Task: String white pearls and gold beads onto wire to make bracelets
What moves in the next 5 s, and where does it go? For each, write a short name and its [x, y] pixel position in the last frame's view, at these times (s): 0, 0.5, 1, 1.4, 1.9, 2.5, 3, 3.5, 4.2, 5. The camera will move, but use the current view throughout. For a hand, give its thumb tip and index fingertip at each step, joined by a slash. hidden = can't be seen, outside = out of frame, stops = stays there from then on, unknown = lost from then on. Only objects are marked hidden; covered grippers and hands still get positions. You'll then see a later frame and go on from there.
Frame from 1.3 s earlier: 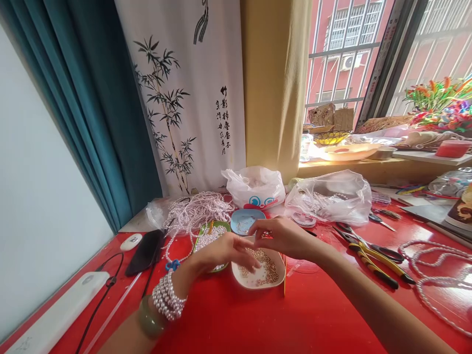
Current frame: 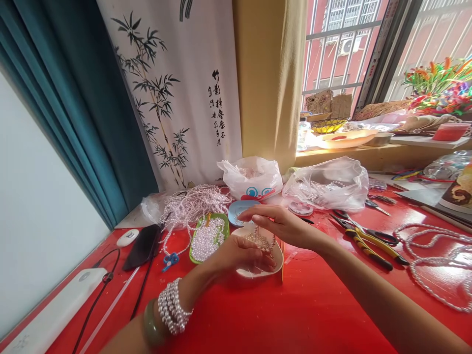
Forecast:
pearl and gold bead bracelet: [261, 247] [261, 244] [258, 245] [260, 252] [260, 248] [254, 242] [249, 238] [245, 246] [246, 247] [224, 248]
small clear packaging bag: [258, 252] [257, 249] [256, 248] [258, 252] [259, 249] [254, 242] [249, 238] [245, 246] [246, 245] [223, 247]
left hand: [268, 253]/[270, 257] [262, 243]/[265, 236] [262, 248]/[264, 234] [263, 247]/[263, 242] [261, 251]/[261, 231] [258, 244]/[257, 226] [243, 224]/[250, 221] [248, 228]/[252, 224] [247, 227]/[257, 227] [218, 228]/[228, 227]
right hand: [252, 218]/[238, 222] [260, 207]/[251, 209] [257, 220]/[252, 227] [253, 237]/[249, 236] [263, 225]/[258, 228] [260, 219]/[255, 217] [257, 212]/[254, 206] [248, 222]/[247, 224] [254, 219]/[249, 225] [246, 151]/[247, 148]

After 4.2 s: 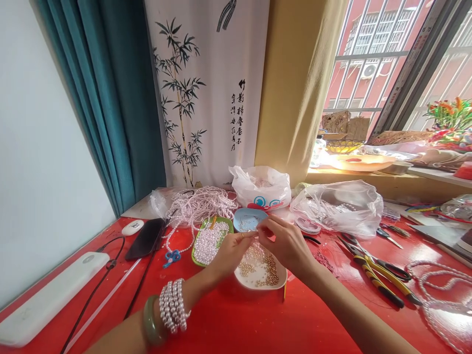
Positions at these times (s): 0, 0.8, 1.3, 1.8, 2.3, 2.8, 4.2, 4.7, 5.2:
pearl and gold bead bracelet: [253, 258] [229, 255] [231, 258] [235, 265] [234, 269] [260, 332] outside stops
small clear packaging bag: [253, 256] [229, 253] [231, 256] [235, 262] [231, 269] [260, 332] outside stops
left hand: [256, 237]/[265, 238] [226, 233]/[235, 233] [230, 235]/[239, 237] [233, 239]/[242, 242] [235, 240]/[235, 248] [260, 299]/[258, 286] outside outside outside
right hand: [264, 230]/[258, 235] [259, 160]/[261, 157] [266, 174]/[265, 171] [271, 177]/[270, 172] [259, 210]/[242, 209] [287, 329]/[284, 341] unknown

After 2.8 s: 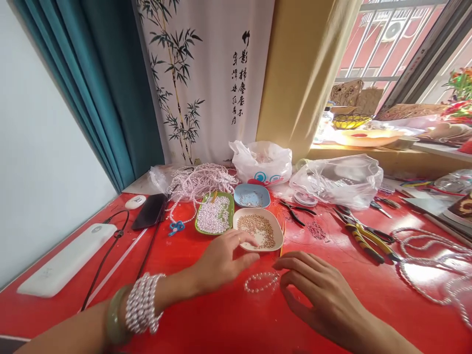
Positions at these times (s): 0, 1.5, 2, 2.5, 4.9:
pearl and gold bead bracelet: [262, 282] [253, 305] [253, 304] [252, 305] hidden
small clear packaging bag: [261, 282] [253, 307] [253, 305] [252, 306] hidden
left hand: [263, 257]/[260, 248] [231, 328]/[238, 331] [232, 318]/[230, 326] [232, 311]/[225, 323] unknown

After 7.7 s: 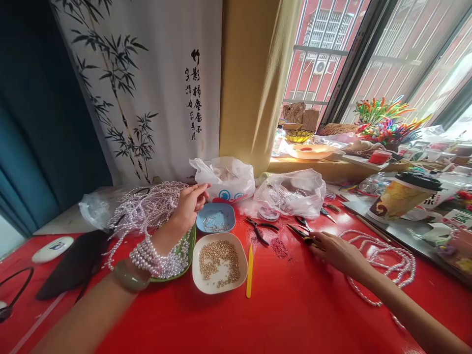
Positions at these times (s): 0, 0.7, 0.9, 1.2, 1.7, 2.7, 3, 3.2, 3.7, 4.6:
length of thin beading wire: [214, 189] [211, 213] [215, 220] [221, 221] [221, 231] [220, 230] [220, 230] [221, 230] [220, 231] hidden
left hand: [210, 186]/[212, 188] [208, 213]/[211, 215] [211, 221]/[213, 225] [223, 228]/[223, 237] [202, 241]/[203, 244] [199, 247]/[199, 253] [200, 247]/[202, 250] [199, 248]/[201, 251] [199, 245]/[197, 251] [224, 163]/[222, 162]
right hand: [313, 244]/[311, 239] [278, 211]/[270, 210] unknown

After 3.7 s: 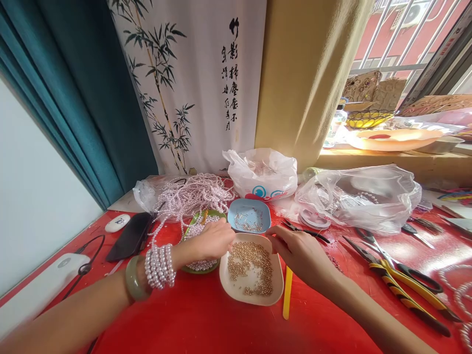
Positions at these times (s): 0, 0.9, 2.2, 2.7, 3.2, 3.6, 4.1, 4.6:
left hand: [230, 244]/[227, 250] [260, 155]/[258, 155] [238, 211]/[249, 208] [245, 213]/[258, 211] [251, 211]/[254, 212] [250, 209]/[252, 211] [261, 159]/[265, 161] [256, 157]/[262, 158]
right hand: [274, 237]/[268, 240] [256, 266]/[249, 268] [258, 258]/[253, 263] [257, 257]/[251, 265] stops

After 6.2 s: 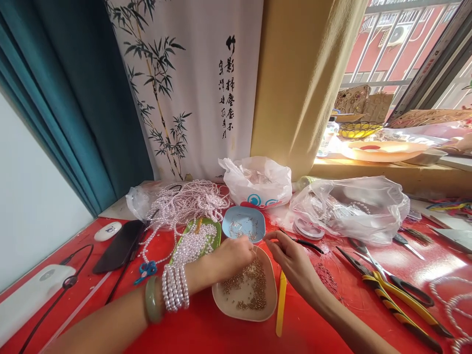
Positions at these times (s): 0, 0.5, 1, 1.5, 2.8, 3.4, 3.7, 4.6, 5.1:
left hand: [249, 256]/[248, 262] [249, 255]/[246, 260] [249, 254]/[247, 260] [250, 256]/[249, 260] [253, 242]/[251, 242] [252, 246]/[248, 242] [250, 245]/[248, 242] [252, 249]/[251, 243] [257, 253]/[253, 252]
right hand: [269, 241]/[265, 247] [268, 242]/[264, 246] [267, 243]/[264, 249] [267, 246]/[263, 250] [259, 250]/[256, 257] [255, 255]/[250, 263] [256, 252]/[251, 262] [253, 251]/[252, 262] [256, 254]/[257, 266]

